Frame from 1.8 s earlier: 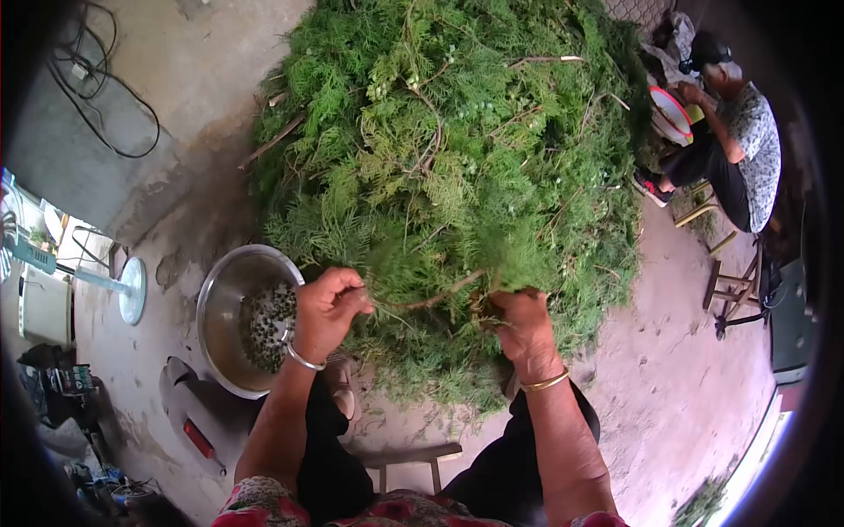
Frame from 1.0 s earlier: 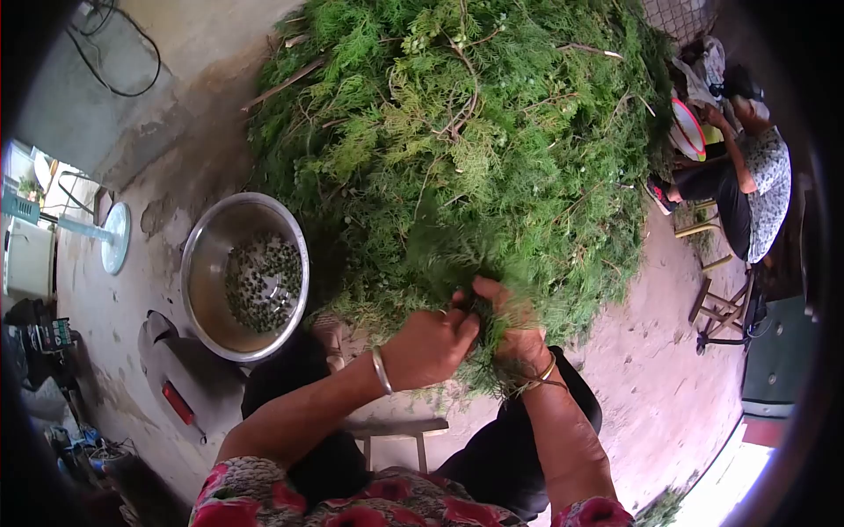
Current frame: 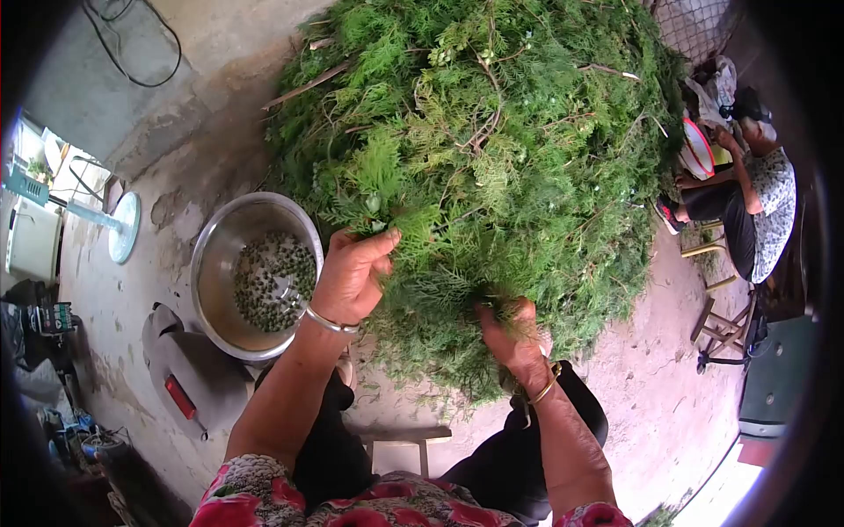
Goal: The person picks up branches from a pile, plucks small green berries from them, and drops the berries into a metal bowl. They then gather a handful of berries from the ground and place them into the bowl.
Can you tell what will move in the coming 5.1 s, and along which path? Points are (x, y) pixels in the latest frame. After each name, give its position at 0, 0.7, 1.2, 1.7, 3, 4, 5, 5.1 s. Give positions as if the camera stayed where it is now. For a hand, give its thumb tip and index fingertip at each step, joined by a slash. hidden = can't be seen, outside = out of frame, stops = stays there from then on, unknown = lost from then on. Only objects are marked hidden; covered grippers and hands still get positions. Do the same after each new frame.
large leafy cypress branch: (442, 270) (478, 254) (481, 247) (488, 250) (487, 254) (492, 258) (477, 279) (489, 264)
left hand: (386, 238)/(391, 217) (377, 228)/(372, 202) (399, 236)/(398, 227) (388, 237)/(386, 221) (399, 235)/(402, 222) (384, 218)/(384, 219) (366, 201)/(363, 210) (320, 189)/(323, 197)
right hand: (476, 306)/(476, 297) (521, 302)/(525, 275) (539, 284)/(548, 263) (549, 274)/(557, 257) (541, 271)/(549, 263) (556, 278)/(566, 263) (525, 298)/(529, 279) (544, 297)/(548, 279)

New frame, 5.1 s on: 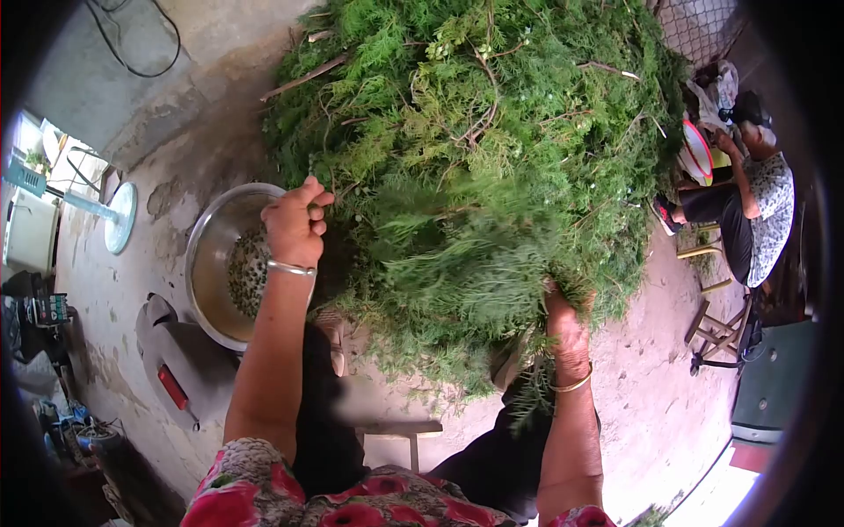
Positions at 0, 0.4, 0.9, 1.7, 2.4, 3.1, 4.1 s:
large leafy cypress branch: (481, 257) (496, 257) (479, 253) (512, 253) (506, 251) (512, 270) (556, 211)
left hand: (313, 179)/(316, 187) (393, 222)/(395, 228) (388, 222)/(398, 213) (369, 216)/(367, 219) (421, 245)/(423, 243) (414, 274)/(417, 276) (349, 251)/(338, 221)
right hand: (536, 292)/(540, 274) (559, 286)/(560, 275) (544, 290)/(549, 273) (560, 287)/(563, 270) (542, 275)/(544, 263) (553, 269)/(563, 255) (580, 305)/(542, 284)

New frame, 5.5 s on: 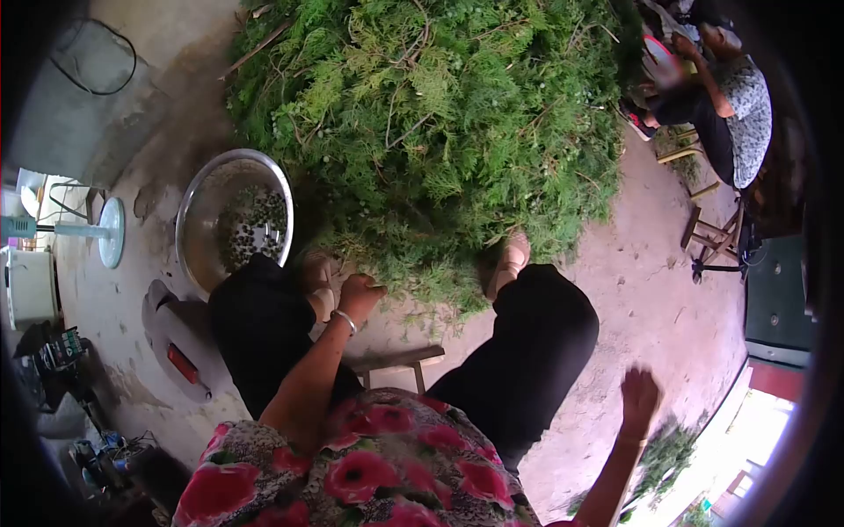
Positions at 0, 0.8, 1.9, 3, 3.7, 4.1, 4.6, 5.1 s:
small cypress sprig with berries: hidden hidden (403, 161) (394, 146) (407, 137) stops
left hand: (384, 290)/(373, 295) (382, 222)/(389, 207) (377, 143)/(392, 130) (373, 123)/(403, 124) (374, 117)/(407, 113) (380, 118)/(413, 117) (388, 136)/(394, 138) (401, 155)/(401, 165)
right hand: (648, 371)/(642, 369) (480, 154)/(475, 160) (427, 179)/(418, 144) (410, 166)/(416, 154) (420, 149)/(418, 148) (410, 156)/(412, 159) (427, 147)/(433, 143) (433, 140)/(432, 129)

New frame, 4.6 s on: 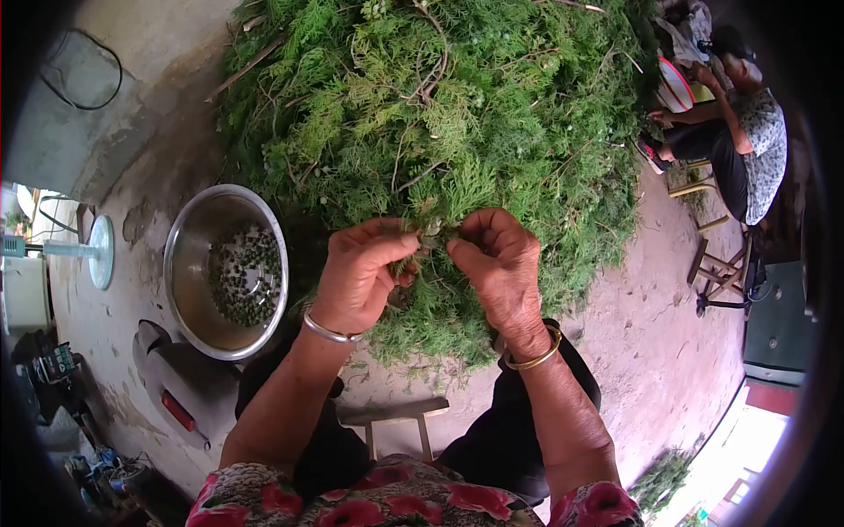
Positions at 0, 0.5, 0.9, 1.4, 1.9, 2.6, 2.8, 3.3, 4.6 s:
small cypress sprig with berries: (430, 227) (434, 232) (439, 227) (458, 239) (460, 247) (455, 252) (461, 254) (417, 220) (436, 228)
handful of green berries: hidden hidden (440, 248) (452, 258) (442, 256) (440, 255) (445, 257) hidden (469, 229)
left hand: (407, 229)/(414, 230) (424, 257)/(423, 269) (426, 262)/(427, 272) (438, 272)/(443, 279) (422, 266)/(433, 275) (423, 264)/(430, 273) (428, 268)/(435, 276) (413, 248)/(425, 245) (434, 265)/(437, 276)
right hand: (455, 243)/(463, 235) (464, 233)/(463, 220) (530, 200)/(518, 196) (458, 239)/(453, 231) (469, 260)/(464, 232) (462, 259)/(454, 234) (461, 263)/(449, 243) (525, 211)/(521, 206) (488, 231)/(477, 219)

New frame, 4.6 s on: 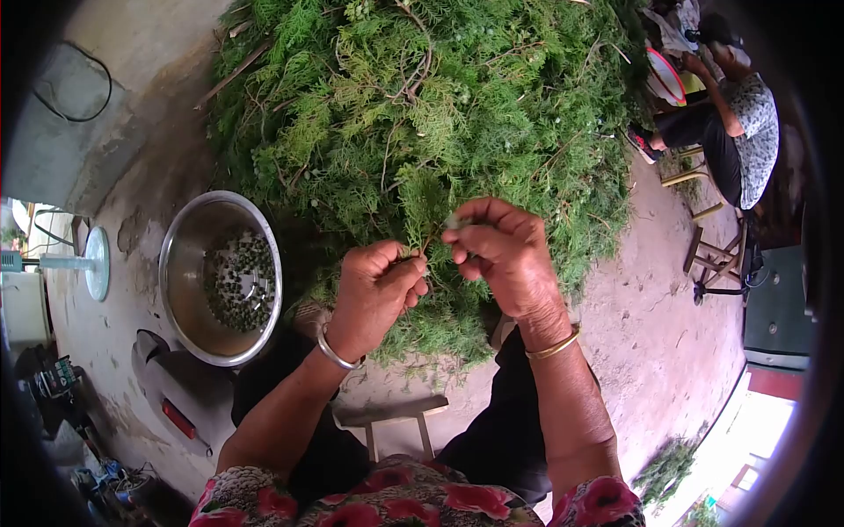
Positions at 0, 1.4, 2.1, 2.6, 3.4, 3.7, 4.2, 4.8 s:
cypress twig with brown stem: hidden hidden hidden (426, 294) (453, 272) (466, 240) (452, 239) (514, 225)
handful of green berries: (455, 224) (214, 292) hidden hidden hidden hidden hidden hidden
left hand: (422, 261)/(425, 272) (360, 312)/(368, 297) (385, 388)/(400, 381) (421, 326)/(424, 316) (412, 307)/(409, 295) (418, 274)/(407, 244) (426, 258)/(414, 259) (390, 280)/(402, 275)
right hand: (474, 225)/(462, 214) (200, 286)/(211, 255) (439, 287)/(452, 270) (506, 268)/(510, 258) (461, 266)/(481, 279) (472, 228)/(470, 241) (473, 232)/(478, 249) (539, 210)/(533, 208)

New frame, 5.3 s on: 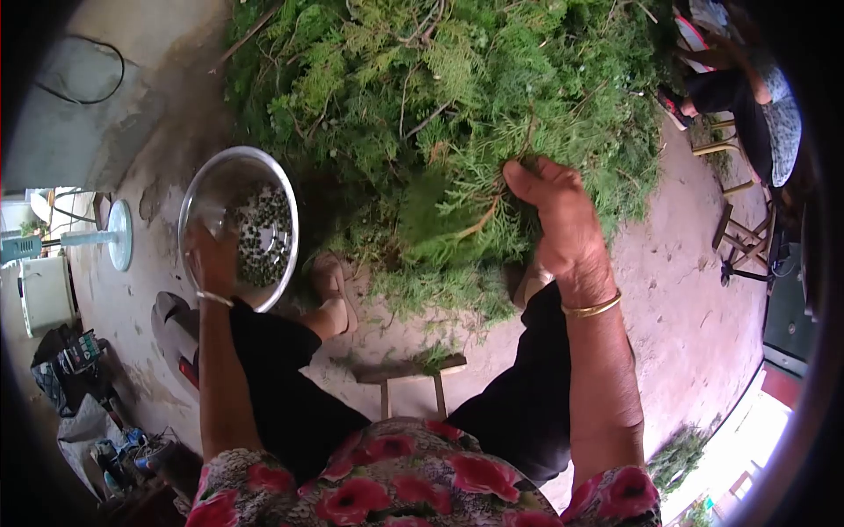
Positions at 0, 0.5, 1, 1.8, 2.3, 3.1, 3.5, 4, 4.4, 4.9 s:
cypress twig with brown stem: (485, 211) (487, 194) (464, 207) (457, 212) (430, 229) hidden hidden hidden hidden hidden
feathery cypress sprig: hidden hidden hidden hidden hidden hidden hidden (398, 254) (400, 225) (411, 258)
left hand: (231, 226)/(208, 215) (442, 223)/(452, 215) (418, 216)/(430, 204) (219, 214)/(209, 218) (419, 257)/(421, 229) (403, 326)/(410, 293) (420, 280)/(419, 247) (393, 275)/(395, 272) (382, 247)/(382, 236) (360, 267)/(369, 246)
right hand: (501, 173)/(512, 185) (487, 172)/(486, 183) (472, 172)/(474, 188) (477, 190)/(479, 202) (495, 156)/(477, 185) (555, 167)/(540, 173) (542, 181)/(529, 185) (514, 192)/(507, 193) (499, 199)/(497, 205) (459, 222)/(436, 205)

